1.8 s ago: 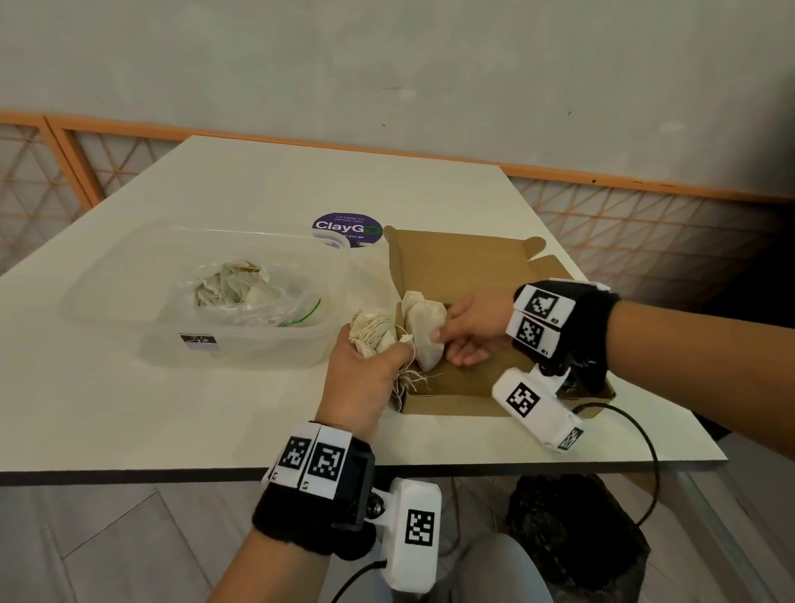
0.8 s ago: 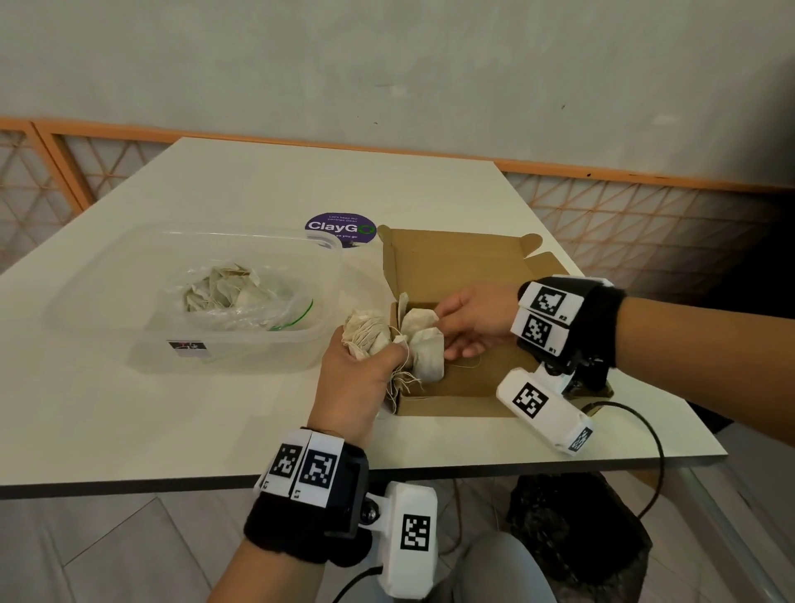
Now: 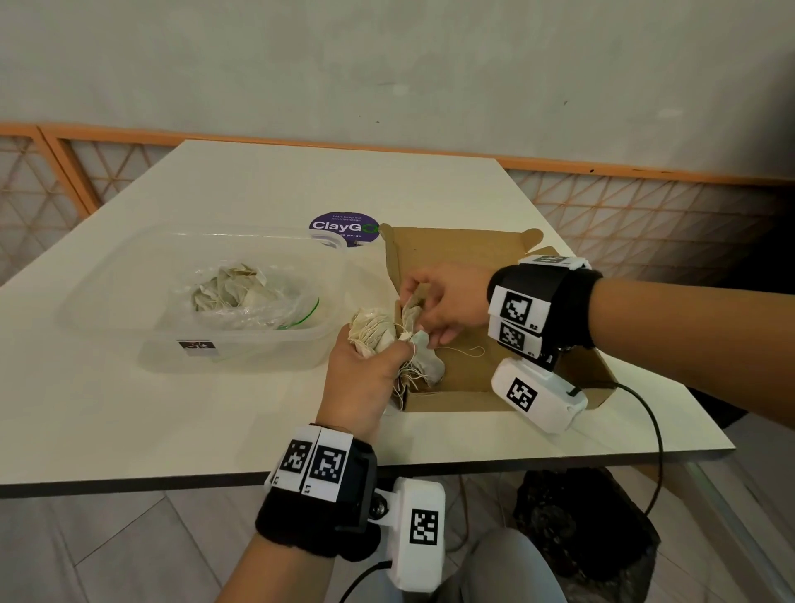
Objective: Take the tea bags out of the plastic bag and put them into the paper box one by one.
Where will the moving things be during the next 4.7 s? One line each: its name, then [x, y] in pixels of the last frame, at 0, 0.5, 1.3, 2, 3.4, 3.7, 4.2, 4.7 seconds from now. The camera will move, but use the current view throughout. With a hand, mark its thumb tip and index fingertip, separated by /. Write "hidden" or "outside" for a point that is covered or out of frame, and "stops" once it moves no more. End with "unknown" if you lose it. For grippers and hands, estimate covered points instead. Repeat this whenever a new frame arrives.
bunch of tea bags: [374, 334] [375, 333] [374, 335] [374, 333] [368, 347] stops
white tea bag: [426, 364] [426, 364] [426, 364] [426, 364] [425, 344] [425, 342] [425, 347] [428, 352]
white tea bag: [410, 315] [417, 301] stops
left hand: [416, 344]/[393, 324] [417, 344]/[395, 321] [414, 343]/[392, 323] [417, 341]/[395, 321] [375, 314]/[393, 320] [364, 313]/[382, 317] stops
right hand: [414, 329]/[402, 309] [422, 310]/[422, 296] [440, 341]/[440, 345] [448, 369]/[459, 368] [436, 336]/[432, 327] [434, 330]/[432, 323] [422, 345]/[439, 364] [429, 360]/[435, 377]

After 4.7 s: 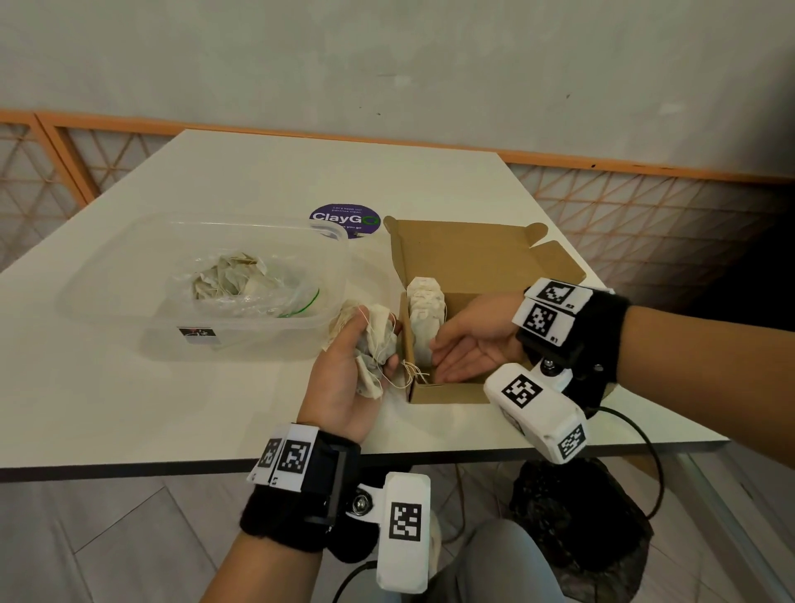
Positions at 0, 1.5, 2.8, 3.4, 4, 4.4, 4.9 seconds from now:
white tea bag: hidden [408, 304] [415, 305] [396, 354] [415, 321] [409, 330] [415, 325]
left hand: [366, 305]/[384, 305] [398, 321]/[402, 315] [370, 313]/[392, 308] [409, 336]/[405, 314] [360, 303]/[372, 314] [394, 320]/[401, 316] [385, 317]/[390, 316]
right hand: [429, 351]/[435, 367] [405, 300]/[419, 306] [411, 305]/[413, 298] [388, 339]/[382, 335] [417, 303]/[417, 299] [406, 313]/[405, 303] [425, 307]/[414, 298]

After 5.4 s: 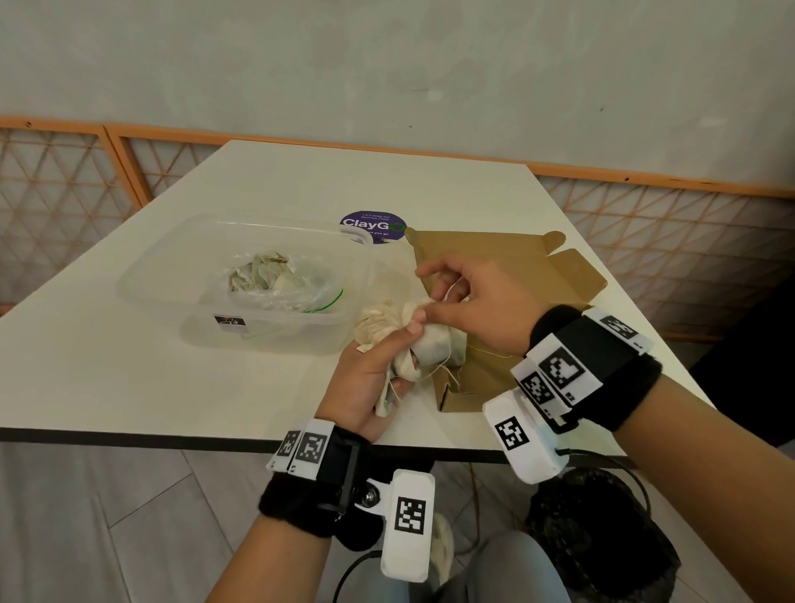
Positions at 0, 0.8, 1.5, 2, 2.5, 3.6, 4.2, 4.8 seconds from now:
bunch of tea bags: [388, 339] [362, 341] [371, 342] [373, 344] [374, 342] [375, 343] stops
white tea bag: [431, 338] [541, 319] [460, 350] [464, 357] [449, 348] stops
left hand: [423, 321]/[423, 314] [391, 309]/[385, 314] [396, 309]/[390, 316] [391, 318]/[393, 318] [391, 316]/[393, 318] [392, 317]/[394, 318] [397, 317]/[397, 321] [399, 318]/[400, 324]
right hand: [413, 309]/[412, 277] [541, 313]/[543, 309] [460, 354]/[457, 339] [470, 375]/[473, 370] [470, 334]/[461, 317] [441, 294]/[440, 284] [444, 294]/[439, 294] [486, 278]/[485, 277]

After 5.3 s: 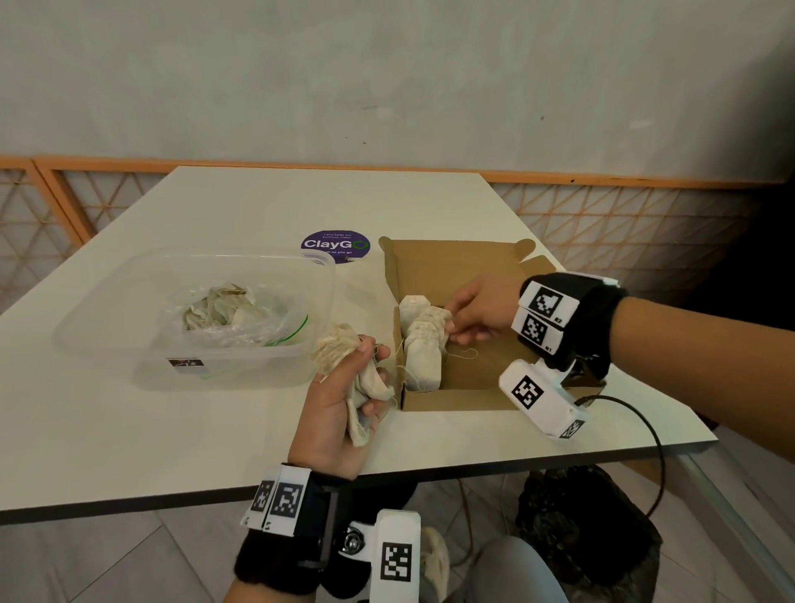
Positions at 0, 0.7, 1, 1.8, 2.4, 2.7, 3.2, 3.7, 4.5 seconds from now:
white tea bag: hidden hidden hidden hidden [351, 397] [377, 357] [392, 347] [402, 348] [388, 345]
left hand: [370, 342]/[370, 347] [373, 343]/[374, 346] [371, 343]/[373, 346] [372, 339]/[375, 347] [334, 333]/[379, 344] [369, 362]/[386, 341] [380, 347]/[391, 343] [371, 342]/[377, 334] [369, 338]/[381, 328]
right hand: [447, 330]/[442, 328] [470, 333]/[460, 334] [447, 348]/[427, 333] [450, 360]/[440, 311] [343, 416]/[355, 392] [384, 357]/[385, 358] [392, 335]/[393, 341] [407, 329]/[399, 327] [378, 312]/[379, 319]

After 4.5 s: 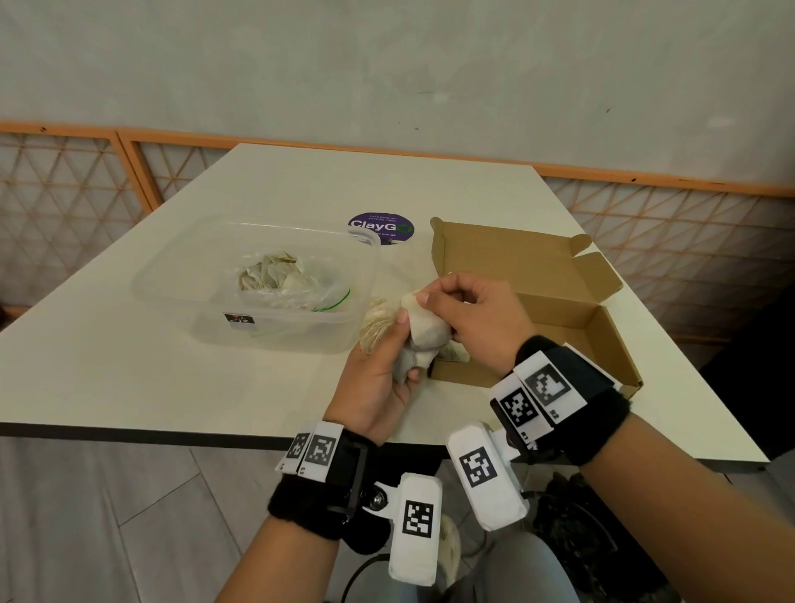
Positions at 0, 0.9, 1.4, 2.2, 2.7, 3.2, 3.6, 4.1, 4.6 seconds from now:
bunch of tea bags: [391, 337] [392, 339] [389, 338] [388, 338] [373, 340] [386, 337] [406, 256] [468, 270] [484, 303]
white tea bag: [426, 322] [466, 308] [459, 339] [452, 332] stops
left hand: [408, 313]/[420, 306] [407, 316]/[404, 315] [405, 316]/[403, 316] [403, 315]/[402, 315] [382, 313]/[382, 315] [390, 312]/[398, 315] [413, 224]/[425, 233] [471, 231]/[490, 244] [492, 296]/[505, 296]
right hand: [418, 290]/[419, 297] [478, 310]/[481, 315] [455, 353]/[464, 335] [435, 354]/[436, 353] [419, 347]/[414, 346] [459, 298]/[461, 310] [453, 358]/[449, 353] [513, 337]/[507, 332] [495, 335]/[511, 325]

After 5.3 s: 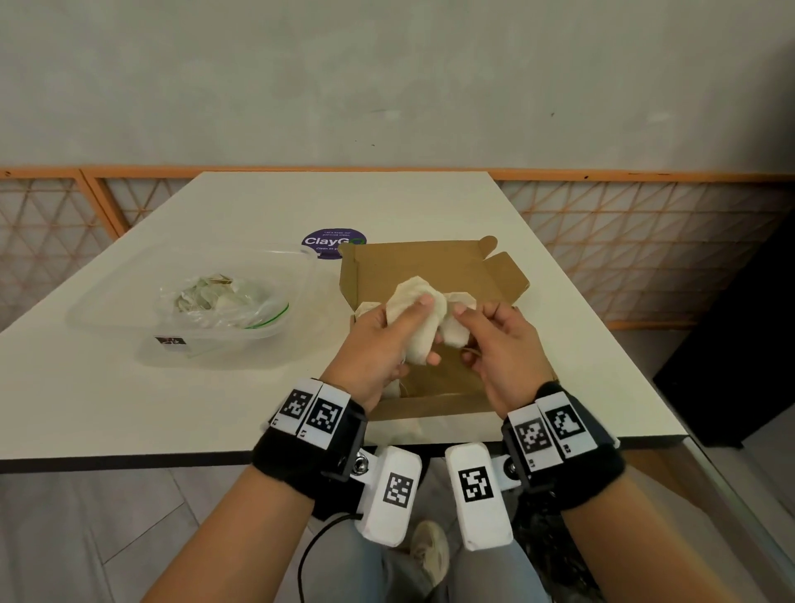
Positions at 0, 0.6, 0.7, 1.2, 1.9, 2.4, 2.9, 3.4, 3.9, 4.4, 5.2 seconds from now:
bunch of tea bags: [412, 316] [410, 313] [409, 314] [403, 307] [408, 310] [408, 310] [393, 305] [369, 303] [384, 306] [388, 310] [397, 313]
white tea bag: [457, 320] [457, 319] [449, 329] [429, 324] [436, 322] [444, 329] [455, 320] [464, 320] [452, 316] [443, 315] [444, 320]
left hand: [427, 294]/[436, 308] [398, 283]/[414, 295] [403, 285]/[418, 292] [412, 292]/[420, 292] [427, 301]/[436, 306] [440, 310]/[445, 313] [412, 293]/[417, 300] [387, 286]/[398, 284] [428, 303]/[416, 300] [429, 302]/[420, 306] [435, 308]/[429, 311]
right hand: [455, 305]/[465, 315] [459, 303]/[467, 313] [445, 309]/[453, 320] [431, 320]/[441, 324] [447, 316]/[452, 302] [438, 308]/[437, 321] [459, 304]/[460, 314] [468, 297]/[470, 315] [457, 301]/[460, 312] [468, 312]/[465, 296] [454, 311]/[458, 299]

